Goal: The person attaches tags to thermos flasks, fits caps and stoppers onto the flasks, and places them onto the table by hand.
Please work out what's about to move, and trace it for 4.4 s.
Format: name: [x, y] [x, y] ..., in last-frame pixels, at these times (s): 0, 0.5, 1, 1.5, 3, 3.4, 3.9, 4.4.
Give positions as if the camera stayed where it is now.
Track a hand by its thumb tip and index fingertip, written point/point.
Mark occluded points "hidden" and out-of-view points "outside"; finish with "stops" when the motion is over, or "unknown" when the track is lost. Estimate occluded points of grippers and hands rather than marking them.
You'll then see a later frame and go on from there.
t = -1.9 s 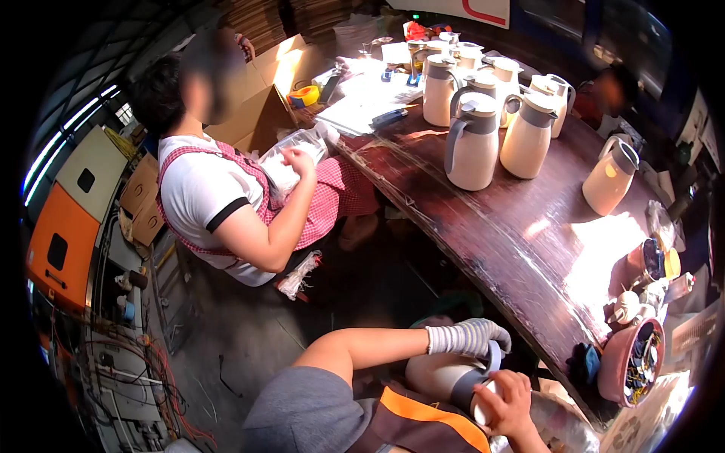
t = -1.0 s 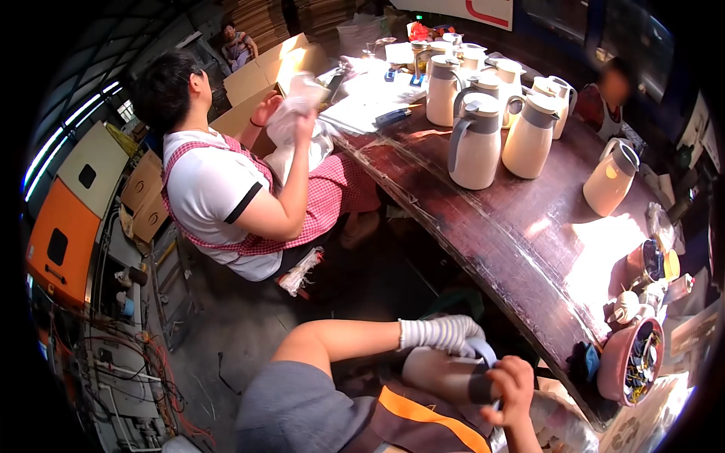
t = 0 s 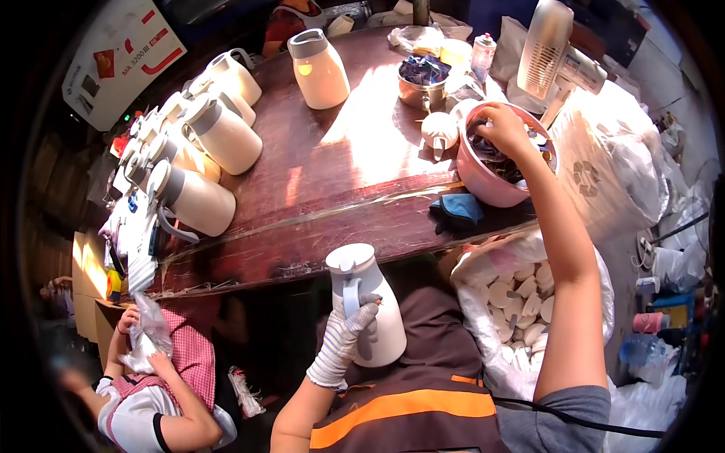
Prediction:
white thermos flask with grey handle: [368, 310] [365, 313] [368, 308] [342, 318] [214, 256] [211, 215] [195, 228] [195, 228]
white flask lid: [350, 258] [345, 261] [345, 264] [310, 289] [161, 220] [177, 185] [149, 212] [149, 212]
round tag with gold string: hidden [522, 105] [450, 204] [351, 320] [197, 287] [185, 238] hidden hidden
left hand: [374, 306]/[374, 300] [343, 301]/[365, 303] [354, 309]/[354, 298] [340, 342]/[339, 331] [178, 277]/[159, 256] [180, 231]/[168, 226] [209, 109]/[230, 110] unknown
right hand: [479, 127]/[475, 110] [525, 104]/[519, 103] [373, 312]/[374, 305] [368, 325]/[356, 299] [343, 241]/[339, 191] [344, 226]/[348, 200] [226, 93]/[230, 104] unknown

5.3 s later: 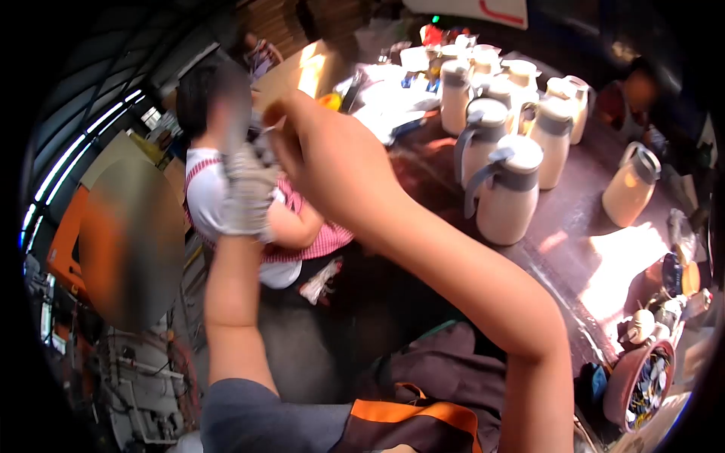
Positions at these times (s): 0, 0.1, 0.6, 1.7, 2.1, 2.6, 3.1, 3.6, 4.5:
white thermos flask with grey handle: [631, 187] [631, 187] [631, 187] [631, 187] [631, 187] [631, 187] [625, 188] [614, 240] [476, 394]
left hand: [311, 170]/[315, 168] [372, 241]/[376, 240] [469, 358]/[468, 364] [463, 358]/[462, 361] [468, 358]/[463, 362] [508, 310]/[512, 299] [509, 246]/[505, 227] [515, 252]/[513, 234] [493, 383]/[498, 373]
right hand: [310, 157]/[315, 138] [359, 207]/[364, 201] [484, 361]/[482, 357] [493, 376]/[490, 372] unknown

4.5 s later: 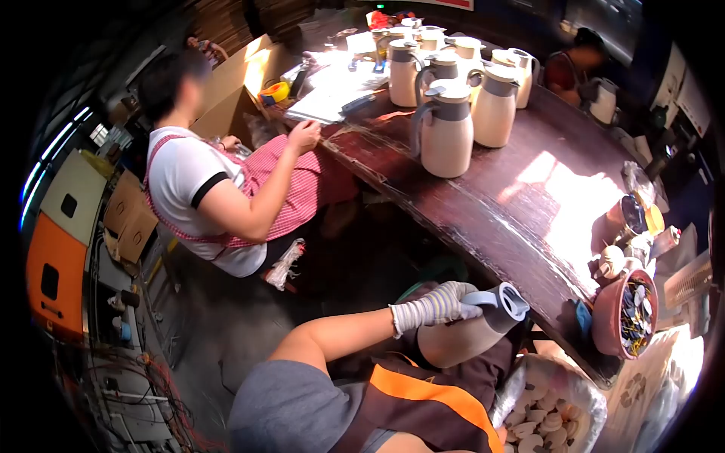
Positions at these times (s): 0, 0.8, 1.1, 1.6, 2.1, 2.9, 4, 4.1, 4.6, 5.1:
white thermos flask with grey handle: [470, 328] [473, 327] [475, 337] [470, 336] [439, 341] [462, 334] [444, 336] [449, 335] [512, 342] [514, 327]
white flask lid: hidden hidden [550, 391] [508, 346] [479, 355] [515, 333] [500, 331] [509, 324] [548, 317] [553, 304]
left hand: [485, 312]/[486, 304] [479, 319]/[478, 310] [483, 341]/[485, 331] [466, 354]/[473, 342] [478, 319]/[487, 311] [479, 368]/[486, 353] [457, 370]/[460, 369] [473, 371]/[475, 377] [549, 383]/[555, 370] [556, 370]/[564, 361]
right hand: [515, 367]/[516, 364] [503, 393]/[511, 387] [537, 398]/[564, 379] [493, 356]/[517, 318] [470, 376]/[473, 340] [508, 323]/[523, 311] [490, 339]/[499, 310] [505, 340]/[517, 308] [572, 385]/[582, 372] [565, 369]/[576, 357]

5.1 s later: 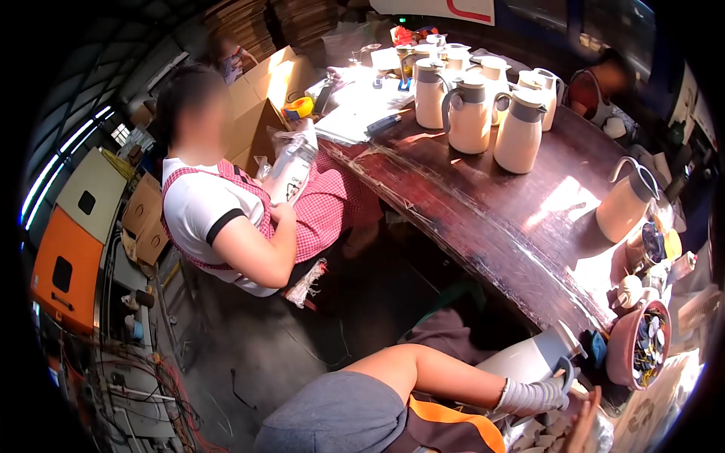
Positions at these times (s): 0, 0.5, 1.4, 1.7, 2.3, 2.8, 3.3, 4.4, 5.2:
white thermos flask with grey handle: [530, 359] [494, 349] [507, 344] [509, 343] [503, 344] [501, 343] [490, 345] [495, 336] [468, 346]
white flask lid: [570, 339] [535, 318] [545, 303] [547, 301] [540, 303] [537, 299] [526, 301] [530, 301] [516, 313]
round tag with gold string: hidden hidden [655, 328] [665, 321] [670, 332] hidden hidden [507, 350] [509, 363]
left hand: [567, 404]/[575, 394] [533, 372]/[536, 363] [519, 347]/[518, 347] [522, 344]/[519, 342] [513, 348]/[512, 345] [502, 321]/[505, 331] [497, 340]/[499, 335] [506, 360]/[516, 342] [489, 321]/[487, 308]
right hand: [575, 401]/[587, 389] [513, 385]/[523, 370] [656, 334]/[662, 331] [660, 320]/[672, 319] [674, 332]/[675, 330] [654, 337]/[652, 337] [512, 347]/[513, 340] [504, 354]/[514, 348] [499, 365]/[507, 353]

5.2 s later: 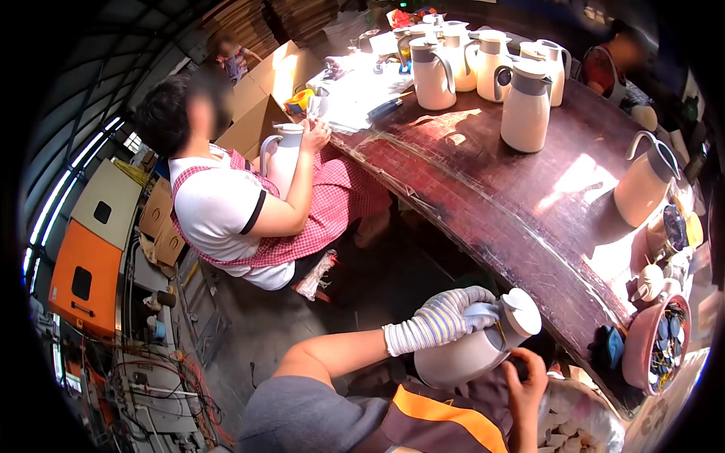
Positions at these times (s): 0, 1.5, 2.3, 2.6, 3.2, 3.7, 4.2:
white thermos flask with grey handle: [472, 343] [444, 145] [433, 117] stops
white thermos flask with grey handle: [645, 183] [645, 183] [585, 228] [493, 348] [491, 355] [489, 350] [489, 364]
white flask lid: [522, 310] [435, 100] [424, 76] stops
round tag with gold string: [515, 365] [427, 153] hidden hidden hidden hidden hidden
left hand: [493, 319]/[492, 303] [422, 125]/[413, 118] [544, 212]/[548, 166] [509, 313]/[524, 295] [501, 344]/[518, 326] [493, 341]/[511, 324] [504, 371]/[524, 350]
right hand: [505, 366]/[514, 354] [604, 233]/[620, 210] [620, 260]/[624, 243] [574, 401]/[578, 397] [543, 396]/[544, 391] [569, 415]/[571, 412] [562, 391]/[564, 375]

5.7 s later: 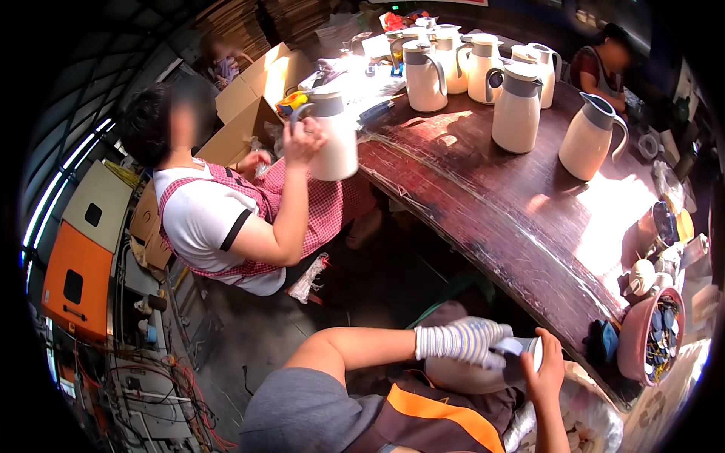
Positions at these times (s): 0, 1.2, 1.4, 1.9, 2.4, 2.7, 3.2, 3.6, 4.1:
white thermos flask with grey handle: [478, 365] [535, 376] [541, 362] [538, 354] [520, 346] [518, 341] [518, 341] [517, 338] [497, 343]
white flask lid: [536, 354] [562, 344] [560, 314] [556, 305] [546, 301] [547, 298] [547, 298] [546, 296] [534, 308]
round tag with gold string: hidden hidden [668, 320] [671, 320] [498, 327] [500, 305] [514, 312] [524, 335] [503, 361]
left hand: [500, 366]/[510, 342] [507, 382]/[508, 375] [523, 350]/[523, 348] [524, 319]/[522, 332] [501, 333]/[503, 322] [495, 305]/[494, 301] [502, 321]/[505, 312] [515, 350]/[519, 329] [496, 323]/[497, 302]
right hand: [521, 359]/[540, 333] [579, 343]/[595, 318] [663, 322]/[676, 312] [670, 327]/[664, 327] [518, 339]/[511, 336] [543, 347]/[529, 344] [548, 352]/[540, 337] [516, 345]/[529, 342] [494, 368]/[504, 370]

